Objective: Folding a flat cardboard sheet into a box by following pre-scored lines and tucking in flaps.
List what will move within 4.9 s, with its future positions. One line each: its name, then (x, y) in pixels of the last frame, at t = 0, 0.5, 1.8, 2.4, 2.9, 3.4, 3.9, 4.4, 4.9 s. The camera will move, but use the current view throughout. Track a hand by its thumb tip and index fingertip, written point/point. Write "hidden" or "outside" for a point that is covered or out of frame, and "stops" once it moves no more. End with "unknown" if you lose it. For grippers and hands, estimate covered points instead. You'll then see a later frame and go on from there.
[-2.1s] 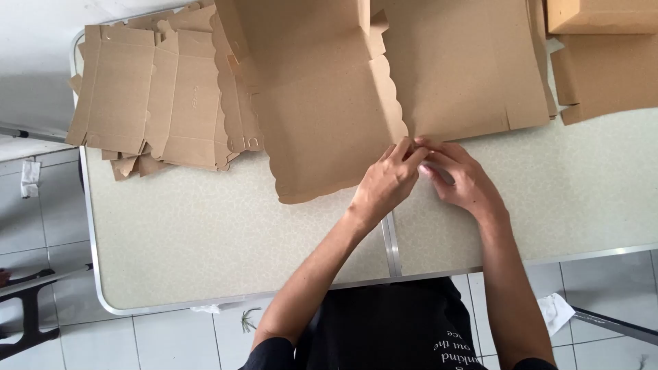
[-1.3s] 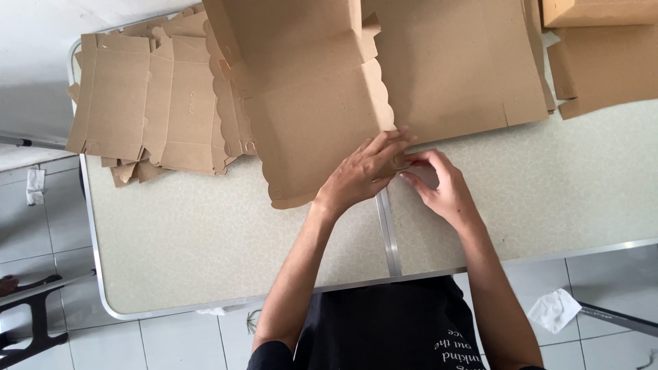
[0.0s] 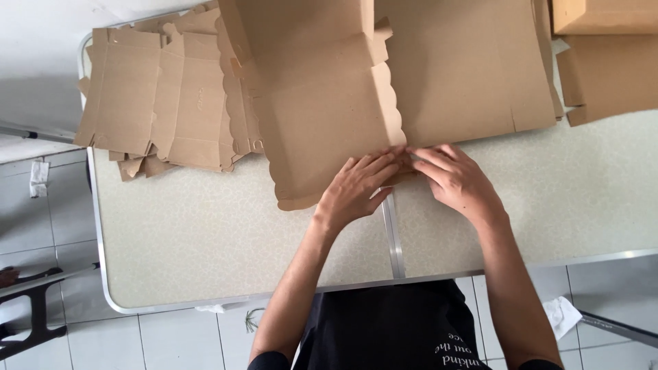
partly folded brown cardboard box with scalloped lid: (314, 87) (314, 88) (311, 89) (302, 93) stops
left hand: (390, 191)/(398, 168) (405, 178)/(404, 173) (391, 189)/(386, 172) (381, 191)/(375, 192) (373, 191)/(368, 193) (374, 190)/(369, 190) (371, 187)/(364, 192) (373, 185)/(366, 193) (376, 188)/(367, 191)
right hand: (426, 170)/(415, 167) (413, 168)/(411, 168) (400, 177)/(412, 152) (388, 184)/(396, 150) (382, 189)/(393, 152) (380, 186)/(392, 150) (383, 184)/(393, 157) stops

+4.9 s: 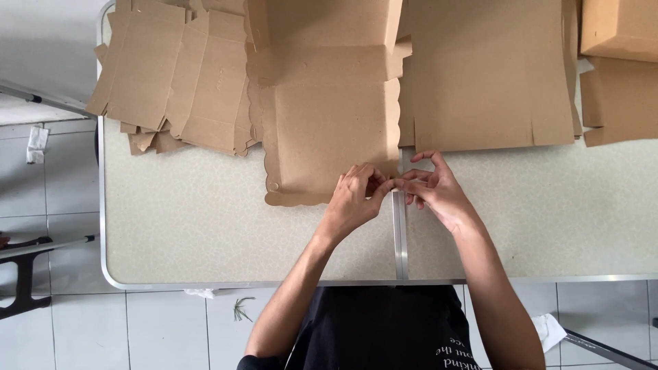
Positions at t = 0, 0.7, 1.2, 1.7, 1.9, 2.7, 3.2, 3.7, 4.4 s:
left hand: (392, 186)/(383, 188) (391, 183)/(386, 185) (392, 183)/(388, 186) (398, 184)/(389, 183) (401, 183)/(392, 182) (389, 185)/(383, 176) (390, 188)/(383, 179) (390, 189)/(386, 179) (378, 203)/(379, 211)
right hand: (400, 186)/(413, 161) (401, 184)/(416, 162) (401, 187)/(416, 165) (400, 186)/(416, 172) (401, 185)/(417, 169) (416, 191)/(402, 185) (402, 189)/(408, 193) (421, 187)/(413, 186) (395, 191)/(391, 196)

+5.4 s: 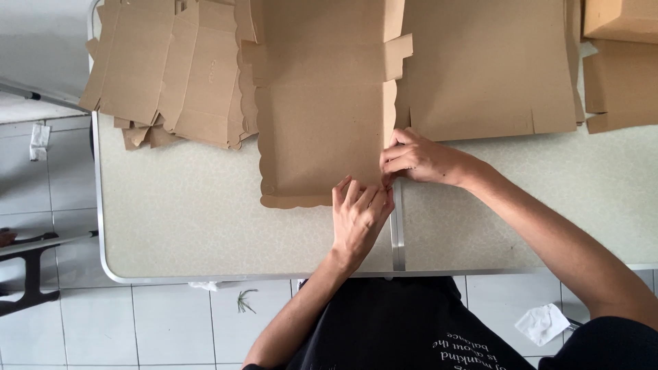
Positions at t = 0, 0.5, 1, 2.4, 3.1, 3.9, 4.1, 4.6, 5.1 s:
partly folded brown cardboard box with scalloped lid: (324, 87) (320, 90) (317, 92) (311, 92) (302, 93) (333, 90) (341, 90) (302, 128) (296, 126)
left hand: (385, 191)/(382, 199) (381, 197)/(374, 203) (383, 193)/(376, 196) (378, 190)/(372, 198) (378, 188)/(371, 197) (389, 210)/(394, 200) (350, 240)/(358, 184) (366, 187)/(386, 177) (372, 164)/(381, 163)
right hand: (401, 165)/(381, 180) (395, 167)/(390, 140) (368, 161)/(368, 136) (362, 124)/(371, 114) (348, 126)/(366, 101) (424, 131)/(421, 122) (451, 101)/(448, 100) (391, 83)/(381, 70) (438, 184)/(437, 160)

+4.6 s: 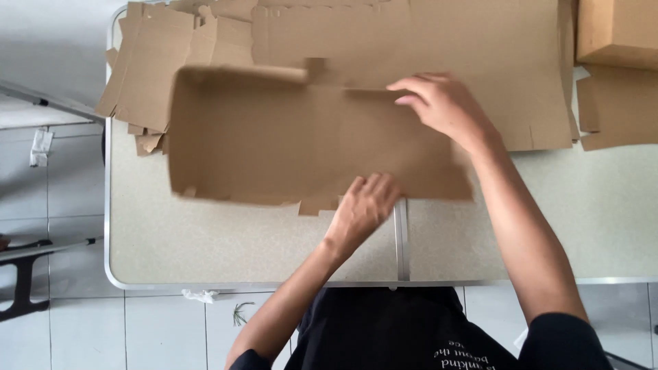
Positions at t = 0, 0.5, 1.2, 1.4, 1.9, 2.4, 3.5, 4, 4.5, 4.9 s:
left hand: (374, 197)/(394, 188) (379, 175)/(388, 174) (392, 176)/(400, 177) (412, 177)/(413, 179) (448, 180)/(440, 174) (444, 171)/(448, 167) (438, 170)/(442, 172) (444, 176)/(442, 170) (445, 182)/(450, 176) (444, 185)/(449, 182)
right hand: (400, 99)/(392, 87) (444, 195)/(443, 173) (449, 175)/(442, 179) (454, 176)/(444, 182) (449, 170)/(472, 169) (438, 180)/(442, 176) (449, 180)/(444, 180) (446, 183)/(442, 185) (453, 183)/(450, 185) (457, 187)/(451, 191)

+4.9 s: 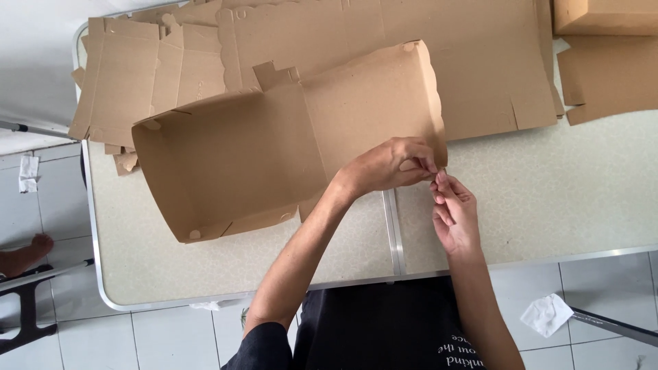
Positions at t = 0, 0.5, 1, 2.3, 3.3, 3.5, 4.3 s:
partly folded brown cardboard box with scalloped lid: (290, 143) (293, 145) (293, 146) (288, 151) (285, 152) (283, 153) (278, 156)
left hand: (427, 176)/(431, 173) (439, 172)/(439, 170) (429, 168)/(434, 167) (421, 183)/(418, 179) (418, 179)/(422, 178) stops
right hand: (442, 176)/(436, 180) (441, 180)/(439, 183) (441, 177)/(442, 170) (439, 174)/(438, 177) (438, 175)/(437, 178) (441, 175)/(439, 153) (429, 188)/(421, 169)

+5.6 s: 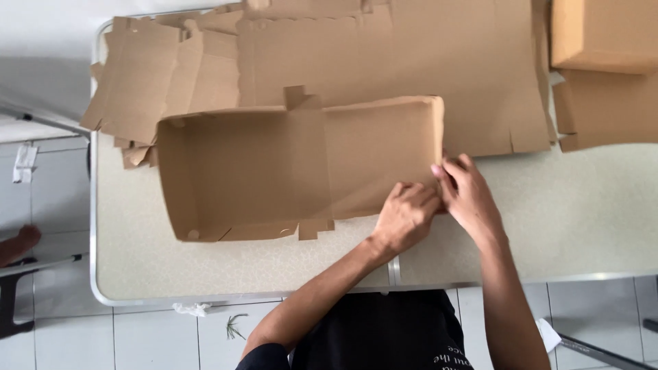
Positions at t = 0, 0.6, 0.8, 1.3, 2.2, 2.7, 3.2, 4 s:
partly folded brown cardboard box with scalloped lid: (300, 168) (284, 179) (286, 177) (294, 175) (315, 150) (292, 96) (326, 96) (331, 102)
left hand: (438, 202)/(433, 209) (424, 196)/(422, 193) (429, 208)/(423, 194) (358, 186)/(347, 147) (278, 103)/(260, 118) (196, 49)/(185, 24) (253, 78)/(254, 78) (384, 64)/(357, 69)
right hand: (431, 170)/(438, 174) (430, 177)/(423, 163) (428, 193)/(427, 171) (439, 159)/(444, 145) (385, 86)/(394, 73) (363, 96)/outside (384, 96)/(406, 56) (387, 92)/(395, 111)

